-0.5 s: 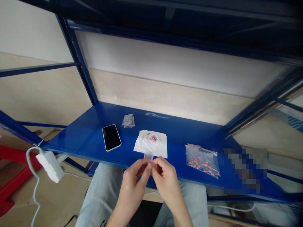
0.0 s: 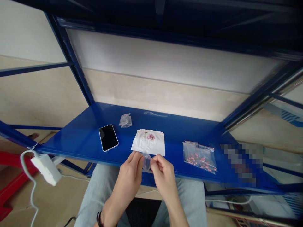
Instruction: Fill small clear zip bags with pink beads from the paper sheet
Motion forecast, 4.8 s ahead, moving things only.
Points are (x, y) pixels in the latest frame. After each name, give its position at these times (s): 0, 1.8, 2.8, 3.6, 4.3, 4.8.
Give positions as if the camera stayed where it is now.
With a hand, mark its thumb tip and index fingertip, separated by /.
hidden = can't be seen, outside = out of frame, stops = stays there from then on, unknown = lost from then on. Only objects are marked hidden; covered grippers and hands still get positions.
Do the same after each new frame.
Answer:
small clear zip bag: (146, 162) (132, 148) hidden (121, 120) stops
handful of pink beads: hidden (153, 170) hidden hidden (151, 136) (151, 136)
left hand: (143, 158)/(144, 167) (140, 146)/(136, 144) unknown
right hand: (150, 160)/(152, 169) (156, 161)/(153, 159) (150, 128)/(151, 132) (153, 131)/(153, 131) unknown

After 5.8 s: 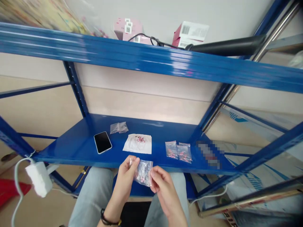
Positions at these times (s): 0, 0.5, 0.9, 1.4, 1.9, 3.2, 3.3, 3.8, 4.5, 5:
small clear zip bag: (143, 172) (137, 177) (134, 207) (134, 212) (133, 219) (134, 190) (134, 186) (119, 192) (116, 182) (116, 123)
handful of pink beads: (143, 178) hidden hidden hidden hidden (134, 192) (133, 188) (112, 193) (137, 192) (142, 139)
left hand: (139, 158)/(137, 163) (136, 182)/(139, 176) (137, 203)/(140, 207) (132, 192)/(134, 202) (134, 196)/(133, 211) (135, 202)/(133, 217) (136, 203)/(137, 215) (135, 186)/(129, 176) (125, 179)/(124, 176) (119, 123)/(115, 119)
right hand: (152, 170)/(150, 178) (136, 180)/(135, 186) (132, 212)/(132, 221) (136, 198)/(139, 207) (136, 202)/(139, 208) (137, 195)/(137, 184) (138, 192)/(139, 180) (143, 188)/(142, 186) (143, 181)/(140, 180) (148, 128)/(150, 136)

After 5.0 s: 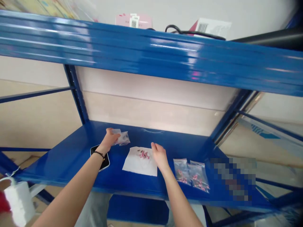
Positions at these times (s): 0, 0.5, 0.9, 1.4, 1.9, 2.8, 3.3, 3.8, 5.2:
small clear zip bag: hidden hidden hidden (182, 168) (185, 166) (146, 193) (143, 190) (143, 190) (137, 191)
left hand: (120, 134)/(115, 129) (116, 137)/(116, 133) (117, 133)/(115, 127) (184, 180)/(188, 176) (185, 164)/(188, 169) (135, 196)/(136, 189) (139, 192)/(141, 199) (143, 188)/(145, 181) (148, 187)/(140, 176)
right hand: (154, 142)/(155, 151) (142, 149)/(142, 150) (141, 149)/(142, 149) (211, 189)/(210, 186) (226, 213)/(221, 210) (144, 194)/(142, 204) (144, 192)/(145, 206) (146, 196)/(140, 205) (148, 188)/(141, 188)

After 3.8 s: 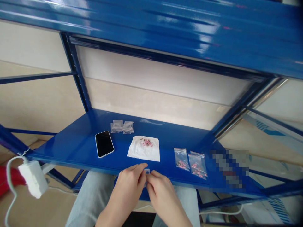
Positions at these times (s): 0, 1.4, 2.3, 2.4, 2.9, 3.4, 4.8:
small clear zip bag: (147, 175) (141, 175) (118, 122) (119, 124) stops
small clear zip bag: hidden hidden hidden hidden (181, 158) (182, 158) (150, 176)
left hand: (147, 173)/(149, 167) (152, 172)/(144, 162) (121, 121)/(119, 118) (119, 123)/(117, 117) (129, 137)/(131, 134) (134, 150)/(136, 149) (149, 184)/(154, 178)
right hand: (150, 180)/(144, 186) (151, 173)/(144, 173) (150, 133)/(149, 140) (148, 133)/(147, 139) (147, 135)/(147, 138) (184, 151)/(182, 151) (149, 182)/(148, 192)

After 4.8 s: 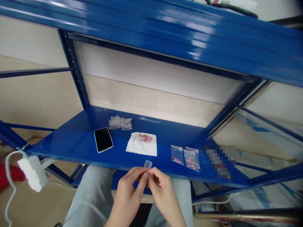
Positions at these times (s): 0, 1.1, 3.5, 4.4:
small clear zip bag: (148, 168) (150, 171) (116, 117) (117, 121)
left hand: (147, 175)/(151, 170) (146, 172)/(147, 180) (122, 116)/(120, 119) (129, 148)/(127, 148)
right hand: (146, 173)/(146, 182) (154, 177)/(154, 186) (161, 130)/(160, 137) (144, 133)/(145, 134)

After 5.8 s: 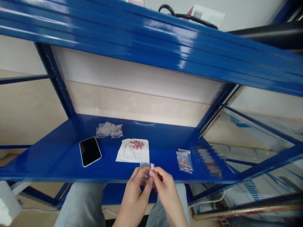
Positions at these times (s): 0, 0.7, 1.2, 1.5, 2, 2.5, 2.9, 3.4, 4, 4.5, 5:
small clear zip bag: (147, 168) (145, 172) (146, 176) (144, 182) (145, 172) (141, 177) (148, 173) (137, 178) (140, 174) (140, 174) (136, 175)
left hand: (152, 177)/(155, 171) (142, 178)/(147, 172) (145, 181)/(151, 178) (143, 180)/(148, 182) (142, 177)/(145, 174) (140, 178)/(145, 179) (138, 206)/(140, 188) (139, 187)/(141, 189) (137, 179)/(140, 184) (139, 177)/(142, 179) (140, 177)/(140, 182)
right hand: (150, 171)/(147, 175) (143, 176)/(139, 180) (143, 179)/(141, 187) (141, 180)/(141, 191) (141, 176)/(139, 186) (140, 180)/(139, 189) (142, 186)/(141, 190) (138, 187)/(136, 197) (136, 180)/(136, 191) (141, 177)/(138, 186) (136, 187)/(136, 183)

